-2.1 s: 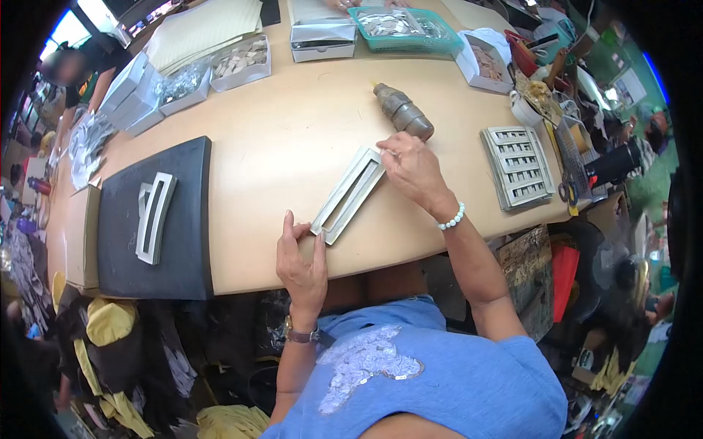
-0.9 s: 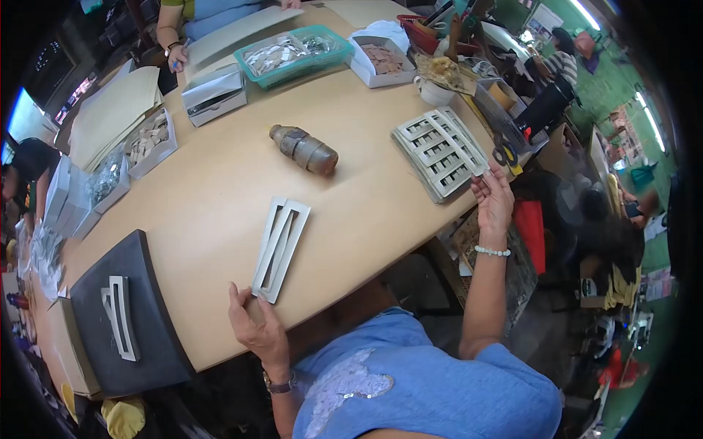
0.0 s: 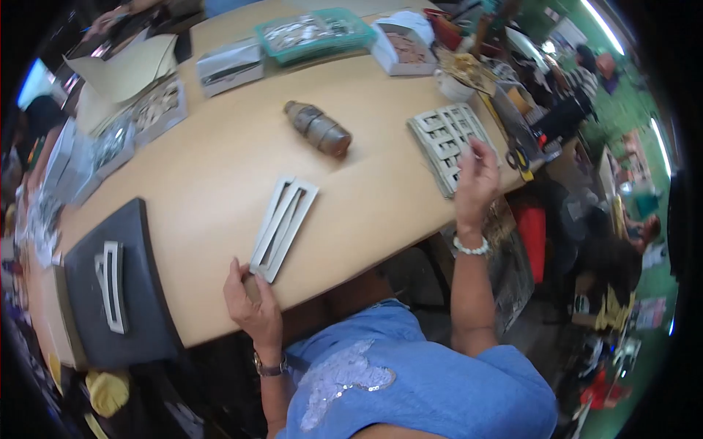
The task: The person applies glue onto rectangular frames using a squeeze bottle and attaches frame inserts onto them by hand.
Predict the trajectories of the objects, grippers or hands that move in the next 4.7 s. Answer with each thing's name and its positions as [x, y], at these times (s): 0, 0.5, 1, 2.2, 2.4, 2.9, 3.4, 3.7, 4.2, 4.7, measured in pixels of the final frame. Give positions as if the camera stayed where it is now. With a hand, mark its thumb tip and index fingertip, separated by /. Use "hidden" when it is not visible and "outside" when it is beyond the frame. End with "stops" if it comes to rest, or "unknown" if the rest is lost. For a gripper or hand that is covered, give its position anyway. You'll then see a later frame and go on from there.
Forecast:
brown glue squeeze bottle: [319, 130] [325, 116] [362, 148] [330, 160] [318, 182] [306, 241] [359, 162] [359, 163] [334, 233] [347, 123]
grey slotted rectangular frame: [285, 230] [281, 233] [271, 228] [269, 231] [269, 231] [265, 229] [268, 233] [268, 233] [265, 236] [271, 230]
left hand: [255, 276]/[233, 257] [270, 275]/[225, 258] [270, 273]/[224, 257] unknown
right hand: [462, 150]/[470, 138] [328, 135]/[346, 107] [384, 143]/[391, 123] [339, 144]/[349, 140] [323, 166]/[334, 161] [316, 222]/[318, 209] [380, 150]/[382, 143] [379, 151]/[380, 148] [343, 220]/[347, 208] [366, 137]/[357, 129]

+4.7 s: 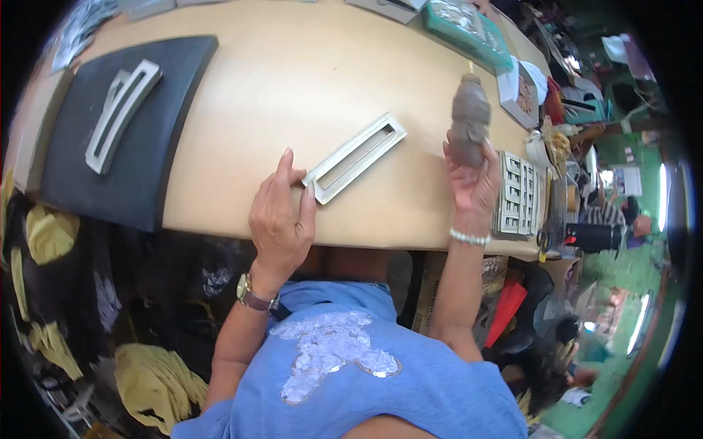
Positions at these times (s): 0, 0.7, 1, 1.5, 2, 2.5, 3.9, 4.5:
brown glue squeeze bottle: [469, 119] [450, 112] [450, 112] [450, 112] [450, 112] [450, 112] [457, 140] [451, 136]
grey slotted rectangular frame: [355, 157] [358, 153] [403, 176] [520, 196] [514, 194] [516, 195] hidden hidden
left hand: [305, 189]/[287, 149] [309, 191]/[292, 151] [307, 192]/[292, 151] [310, 193]/[296, 153] [310, 192]/[297, 153] [311, 192]/[297, 154] [318, 201]/[295, 151] unknown
right hand: [484, 142]/[474, 129] [411, 124]/[409, 117] [472, 158]/[467, 153] [524, 235]/[528, 227] [520, 232]/[521, 224] [527, 231]/[529, 225] [485, 144]/[492, 138] [474, 133]/[482, 128]

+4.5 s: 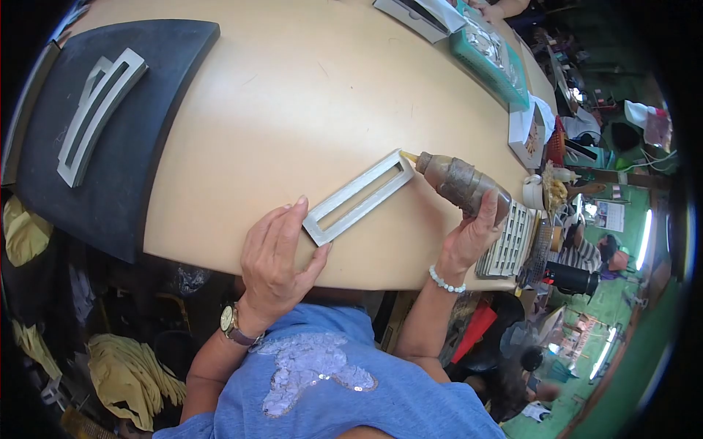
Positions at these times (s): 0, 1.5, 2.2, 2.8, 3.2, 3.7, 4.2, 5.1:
brown glue squeeze bottle: [462, 187] [475, 210] [429, 230] [511, 192] [469, 136] [470, 143] stops
grey slotted rectangular frame: hidden [359, 200] [361, 202] [366, 205] [365, 202] [369, 202] [370, 201] [404, 197]
right hand: [489, 191]/[495, 184] [508, 225]/[504, 214] [459, 233]/[461, 224] [516, 218]/[503, 188] [467, 151]/[478, 151] [423, 176]/[414, 168] [424, 171]/[412, 161] [456, 166]/[447, 161]

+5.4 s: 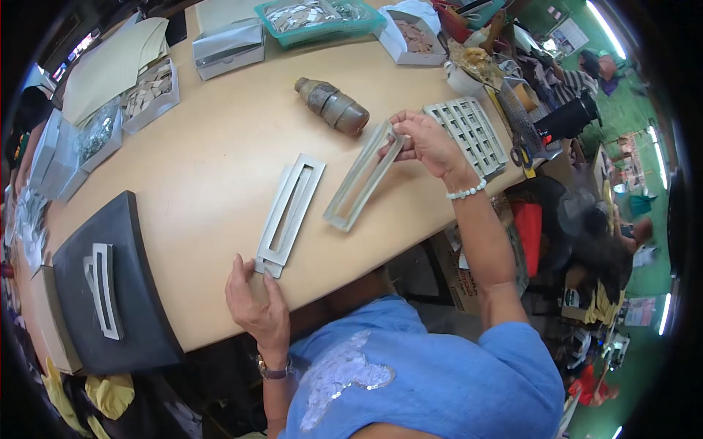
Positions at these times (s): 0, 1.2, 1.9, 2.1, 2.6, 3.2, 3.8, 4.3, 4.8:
grey slotted rectangular frame: [364, 177] [458, 105] [451, 108] stops
grey slotted rectangular frame: hidden [346, 199] [346, 199] [346, 199] [346, 199] [306, 199] [281, 216] [277, 227] [273, 231]
small stack of grey slotted frames: [283, 219] [283, 219] [283, 219] [283, 219] [283, 219] [283, 219] [293, 222] [277, 231] [270, 238]
left hand: [263, 277]/[234, 255] [262, 277]/[240, 254] [261, 278]/[239, 254] [262, 278]/[240, 255] [275, 272]/[245, 254] [305, 257]/[276, 232] [291, 250]/[251, 221] [280, 260]/[240, 231] [269, 286]/[222, 265]
right hand: [394, 125]/[386, 126] [482, 91]/[479, 94] [476, 97]/[473, 100] [483, 95]/[484, 96] [364, 148]/[369, 132] [370, 102]/[378, 92] [323, 173]/[306, 151] [304, 191]/[257, 187] [326, 123]/[346, 92]

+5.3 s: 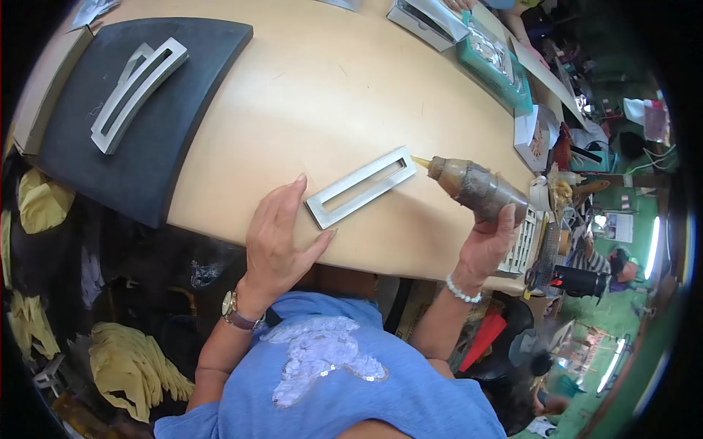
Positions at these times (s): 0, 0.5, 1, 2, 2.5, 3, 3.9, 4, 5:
brown glue squeeze bottle: [477, 189] [464, 184] [462, 181] [402, 215] [464, 213] [462, 207] [476, 164] [471, 154] [467, 156]
left hand: [322, 230]/[304, 175] [319, 230]/[305, 176] [317, 229]/[304, 177] [316, 228]/[304, 176] [319, 227]/[302, 173] [318, 228]/[305, 174] [310, 215]/[299, 174] stops
right hand: [508, 205]/[513, 187] [489, 191]/[496, 187] [486, 185]/[493, 183] [421, 217]/[440, 211] [500, 227]/[491, 211] [487, 216]/[492, 207] [496, 186]/[491, 177] [484, 174]/[487, 171] [426, 160]/[419, 161]

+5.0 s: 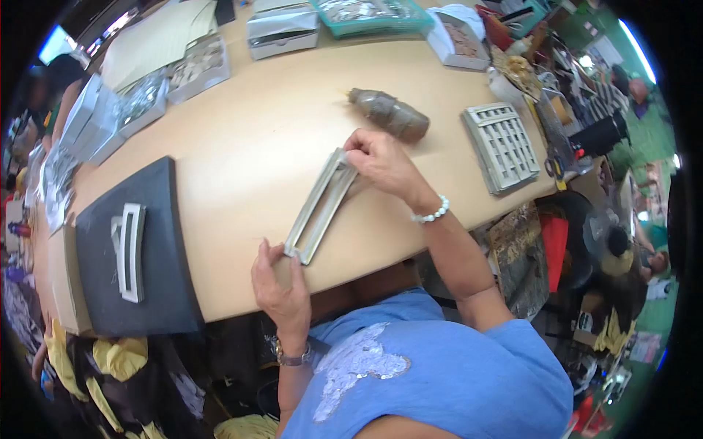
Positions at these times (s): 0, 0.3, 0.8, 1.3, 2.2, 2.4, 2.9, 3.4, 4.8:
brown glue squeeze bottle: [390, 114] [390, 114] [390, 114] [390, 114] [390, 114] [390, 114] [390, 114] [400, 138] [390, 144]
grey slotted rectangular frame: [322, 205] [398, 162] [472, 209] [511, 134] [503, 137] stops
grey slotted rectangular frame: hidden hidden [405, 198] [405, 198] [405, 198] [405, 198] [375, 198] [316, 210] [313, 211]
left hand: [291, 260]/[261, 238] [292, 260]/[264, 238] [290, 260]/[267, 237] [290, 260]/[269, 237] [289, 261]/[260, 242] [372, 261]/[346, 230] [361, 253]/[339, 230] [309, 262]/[273, 237] [302, 264]/[270, 242]
right hand: [348, 153]/[347, 156] [450, 124]/[440, 123] [476, 146]/[468, 154] [540, 119]/[535, 122] [468, 145]/[468, 133] [433, 127]/[440, 111] [398, 132]/[416, 104] [427, 140]/[432, 117] [408, 135]/[419, 125]

